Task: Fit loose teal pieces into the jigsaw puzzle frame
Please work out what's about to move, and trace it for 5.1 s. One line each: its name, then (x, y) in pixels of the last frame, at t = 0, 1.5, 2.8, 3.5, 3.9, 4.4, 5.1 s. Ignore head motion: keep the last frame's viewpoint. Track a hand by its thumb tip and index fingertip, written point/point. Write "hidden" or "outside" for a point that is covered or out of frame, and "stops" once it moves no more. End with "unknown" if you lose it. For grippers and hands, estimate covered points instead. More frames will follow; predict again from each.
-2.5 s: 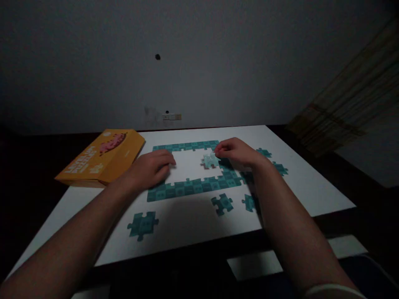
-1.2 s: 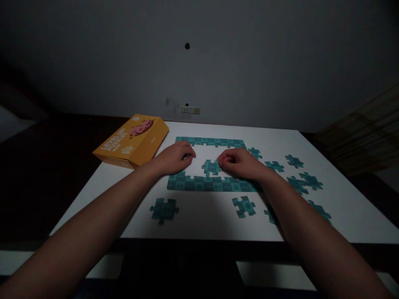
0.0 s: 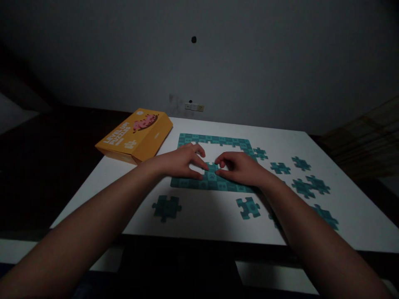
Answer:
teal jigsaw piece: (248, 208) (242, 207) (196, 167) (227, 164) (224, 167) (226, 166) (228, 148)
left hand: (200, 179)/(207, 173) (192, 151)/(198, 143) (187, 149)/(197, 145) (187, 148)/(196, 144) (187, 147)/(195, 144) (187, 147)/(195, 144) (184, 144)/(192, 139)
right hand: (218, 173)/(216, 167) (249, 219)/(235, 204) (197, 166)/(195, 163) (228, 161)/(227, 160) (225, 167)/(223, 165) (225, 166)/(225, 165) (232, 144)/(233, 145)

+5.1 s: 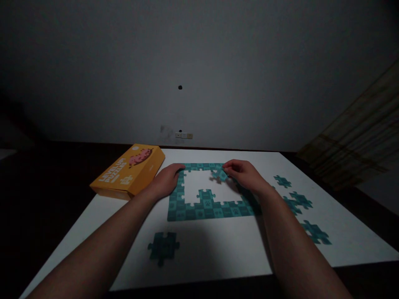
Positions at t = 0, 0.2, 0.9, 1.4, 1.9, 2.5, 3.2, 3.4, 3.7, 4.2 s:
teal jigsaw piece: (219, 174) (217, 177) (213, 180) (212, 180) (219, 181) (214, 176) (231, 179) (233, 193) stops
right hand: (222, 170)/(222, 170) (221, 173)/(220, 173) (216, 178)/(215, 177) (218, 178)/(214, 176) (226, 182)/(218, 176) (218, 178)/(214, 171) (233, 177)/(232, 175) (237, 191)/(233, 188) stops

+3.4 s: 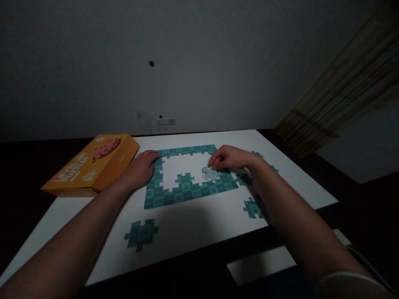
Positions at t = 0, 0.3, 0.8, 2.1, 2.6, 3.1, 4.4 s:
teal jigsaw piece: (210, 173) (212, 172) (211, 173) (222, 137) (220, 138) (211, 163) (209, 165)
right hand: (214, 170)/(210, 169) (215, 171)/(211, 169) (215, 169)/(210, 170) (226, 134)/(225, 134) (224, 136)/(224, 136) (211, 159)/(210, 157) (212, 165)/(208, 157)

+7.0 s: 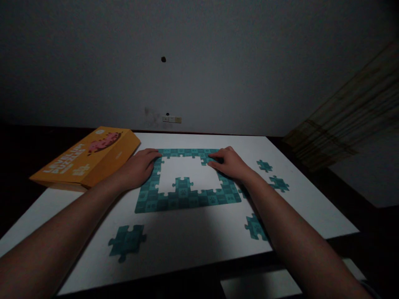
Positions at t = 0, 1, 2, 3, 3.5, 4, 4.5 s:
right hand: (208, 163)/(206, 160) (219, 163)/(208, 159) (245, 117)/(241, 118) (256, 208)/(256, 194) (255, 212)/(249, 187) (256, 203)/(253, 194) unknown

